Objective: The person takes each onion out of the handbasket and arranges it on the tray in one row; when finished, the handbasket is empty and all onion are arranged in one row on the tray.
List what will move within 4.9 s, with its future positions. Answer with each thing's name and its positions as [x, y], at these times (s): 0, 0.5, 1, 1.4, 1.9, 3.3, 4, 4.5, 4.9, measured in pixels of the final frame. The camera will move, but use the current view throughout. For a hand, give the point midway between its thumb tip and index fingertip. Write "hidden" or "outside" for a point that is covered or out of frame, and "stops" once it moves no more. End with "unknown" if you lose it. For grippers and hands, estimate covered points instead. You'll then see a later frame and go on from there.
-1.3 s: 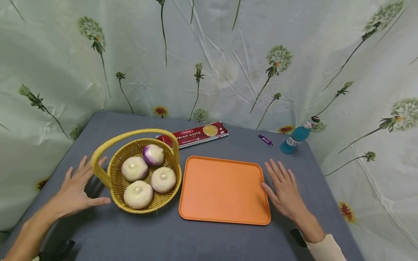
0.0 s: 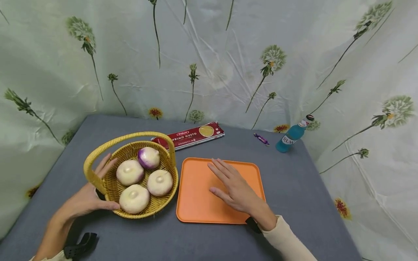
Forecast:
right hand: [207, 178] [183, 186] [167, 188] [157, 186] [153, 187] [149, 187] stops

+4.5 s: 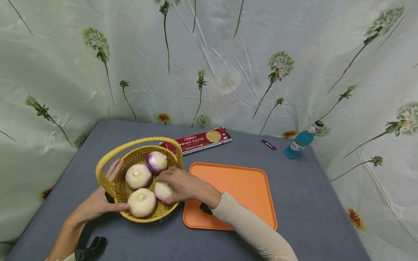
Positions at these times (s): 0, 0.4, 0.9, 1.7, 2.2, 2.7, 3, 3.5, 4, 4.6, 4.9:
white onion: [165, 190] [164, 189] [175, 188] [199, 180] [204, 173] [203, 172] [201, 172] stops
right hand: [157, 192] [156, 191] [166, 191] [190, 182] [196, 174] [195, 173] [194, 173] [193, 173] [191, 172] [193, 171] [194, 172]

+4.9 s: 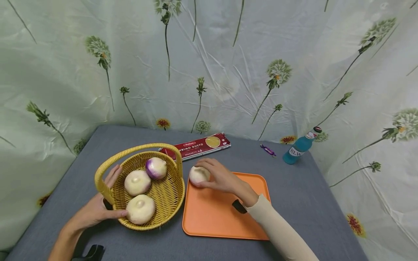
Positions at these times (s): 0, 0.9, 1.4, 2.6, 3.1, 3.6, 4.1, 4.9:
right hand: [194, 177] [185, 190] [171, 199] [137, 208] [136, 206] [135, 208] stops

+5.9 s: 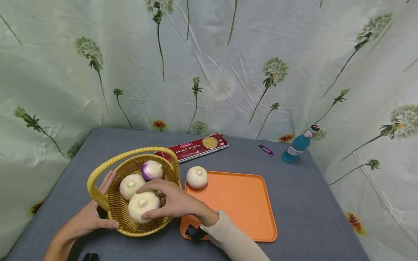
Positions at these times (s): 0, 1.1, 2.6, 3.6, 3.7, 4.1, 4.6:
white onion: [144, 207] [168, 198] [197, 185] [214, 174] [215, 174] [217, 174] [219, 173]
right hand: [136, 207] [163, 197] [193, 183] [210, 172] [211, 172] [214, 171] [216, 171]

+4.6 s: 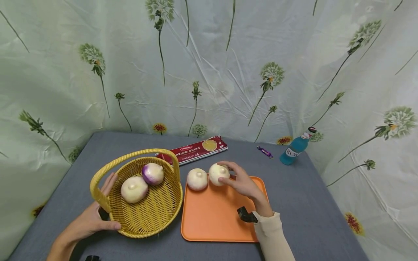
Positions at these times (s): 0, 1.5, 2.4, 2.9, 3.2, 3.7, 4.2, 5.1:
right hand: [216, 173] [214, 177] [215, 174] [210, 177] [204, 182] [185, 197] [159, 200] [133, 193]

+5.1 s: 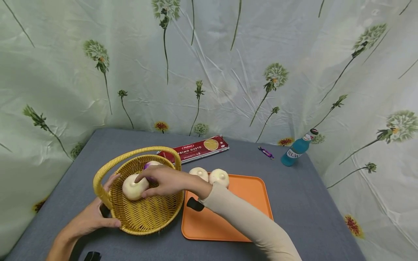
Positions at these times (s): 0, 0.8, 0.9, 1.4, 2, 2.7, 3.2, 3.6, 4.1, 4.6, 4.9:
white onion: [135, 187] [135, 187] [135, 188] [134, 188] [132, 189] [135, 200] [136, 202] [136, 204] [137, 205] [139, 205] [142, 206]
right hand: [135, 191] [126, 191] [125, 191] [123, 191] [121, 194] [127, 200] [127, 204] [127, 204] [128, 206] [130, 205] [132, 207]

